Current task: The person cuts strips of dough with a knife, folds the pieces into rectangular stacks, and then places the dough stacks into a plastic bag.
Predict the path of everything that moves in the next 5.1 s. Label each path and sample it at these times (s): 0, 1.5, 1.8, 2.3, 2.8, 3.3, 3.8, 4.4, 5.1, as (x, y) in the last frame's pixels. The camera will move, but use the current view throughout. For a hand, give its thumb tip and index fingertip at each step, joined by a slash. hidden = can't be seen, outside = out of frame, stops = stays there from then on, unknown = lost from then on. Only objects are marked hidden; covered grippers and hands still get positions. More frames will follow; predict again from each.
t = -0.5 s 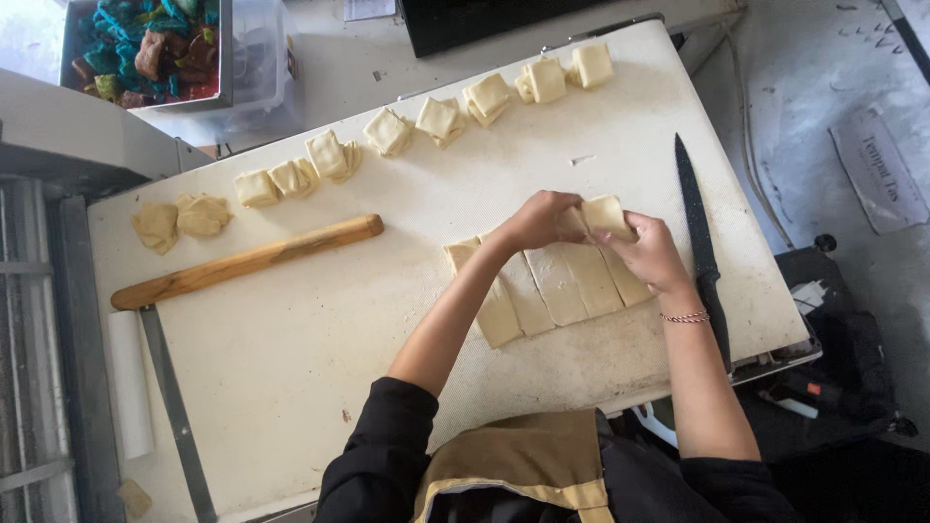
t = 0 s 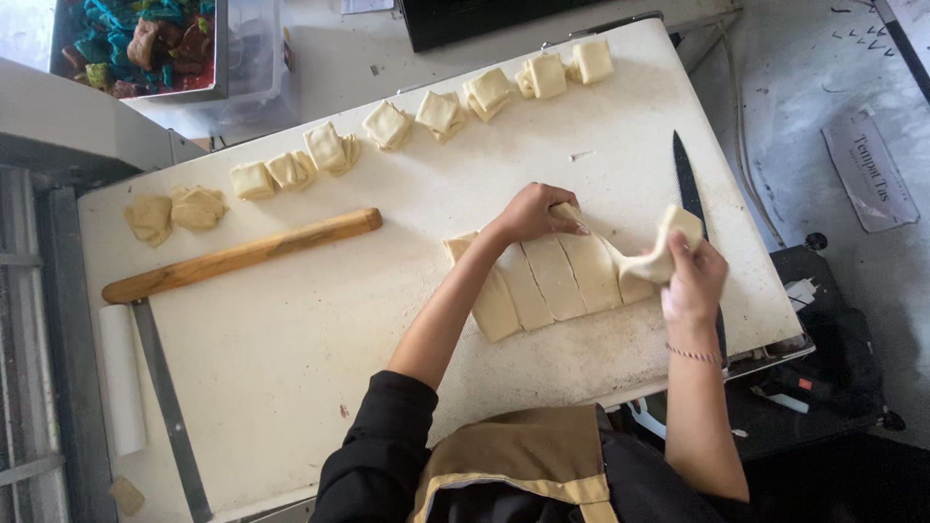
pale dough strip: (654, 259) (517, 288) stops
pale dough strip: (590, 270) (590, 270) (586, 261) (603, 286) (651, 300) (545, 264) (539, 262) (534, 273) (564, 278)
left hand: (581, 234)/(573, 215) (511, 224)/(498, 194) (546, 237)/(542, 210) (545, 237)/(544, 216) (629, 326)/(650, 269) (529, 217)/(529, 200) (527, 232)/(506, 215) (530, 265)/(545, 222) (532, 215)/(509, 239)
right hand: (675, 239)/(663, 239) (573, 234)/(585, 198) (562, 232)/(570, 200) (635, 285)/(624, 269) (652, 276)/(646, 254) (556, 275)/(568, 238) (549, 263)/(575, 246) (533, 285)/(547, 264) (582, 270)/(587, 253)

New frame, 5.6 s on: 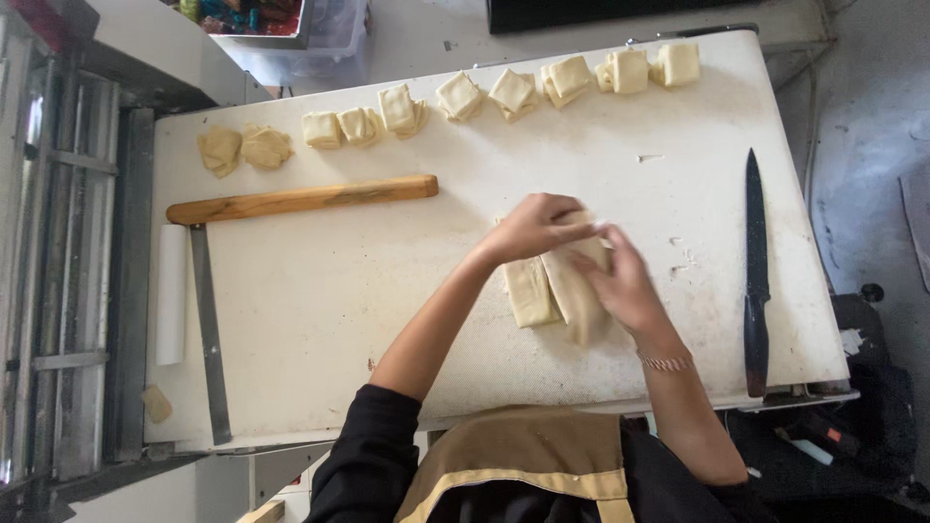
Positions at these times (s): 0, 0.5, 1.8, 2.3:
pale dough strip: (577, 283) (541, 263) (502, 302) (373, 419)
pale dough strip: (529, 288) (529, 288) (448, 347) (327, 491)
left hand: (588, 227)/(580, 227) (561, 215)/(534, 189) (509, 245)/(481, 219) (304, 449)/(353, 413)
right hand: (581, 252)/(584, 239) (546, 290)/(568, 258) (538, 265)/(509, 266) (368, 417)/(348, 407)

